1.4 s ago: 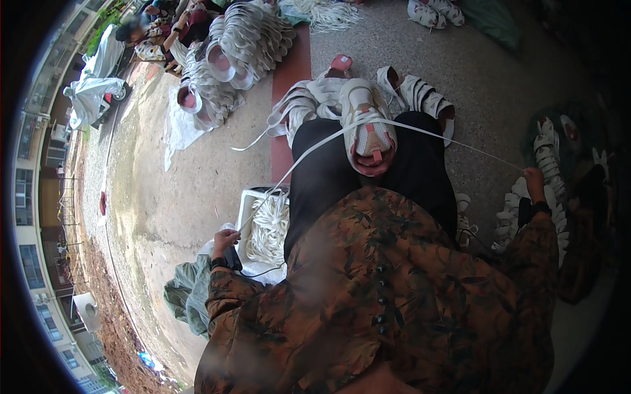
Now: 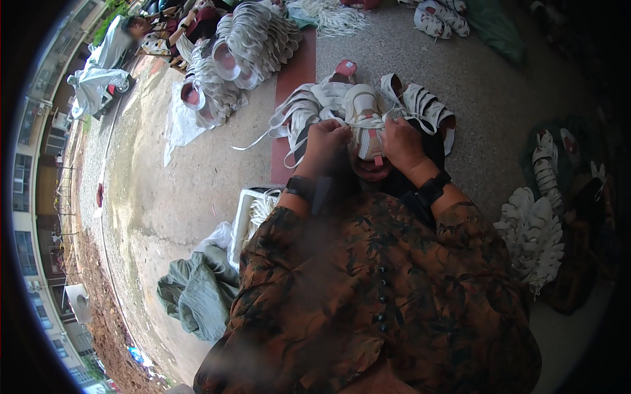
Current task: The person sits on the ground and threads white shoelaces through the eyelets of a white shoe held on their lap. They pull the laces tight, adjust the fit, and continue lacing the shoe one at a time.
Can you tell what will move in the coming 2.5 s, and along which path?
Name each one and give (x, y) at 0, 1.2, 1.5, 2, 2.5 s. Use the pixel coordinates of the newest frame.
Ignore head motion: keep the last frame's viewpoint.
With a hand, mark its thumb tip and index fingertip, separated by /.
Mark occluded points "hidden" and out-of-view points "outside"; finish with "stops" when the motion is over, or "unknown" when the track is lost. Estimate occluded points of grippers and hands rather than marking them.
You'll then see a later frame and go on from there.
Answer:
left hand: (348, 129)/(349, 134) (354, 130)/(348, 132) (361, 143)/(354, 140) (351, 139)/(351, 138) (368, 138)/(370, 134)
right hand: (386, 134)/(388, 128) (367, 135)/(361, 128) (363, 137)/(362, 130) (365, 137)/(366, 136) (386, 131)/(388, 129)

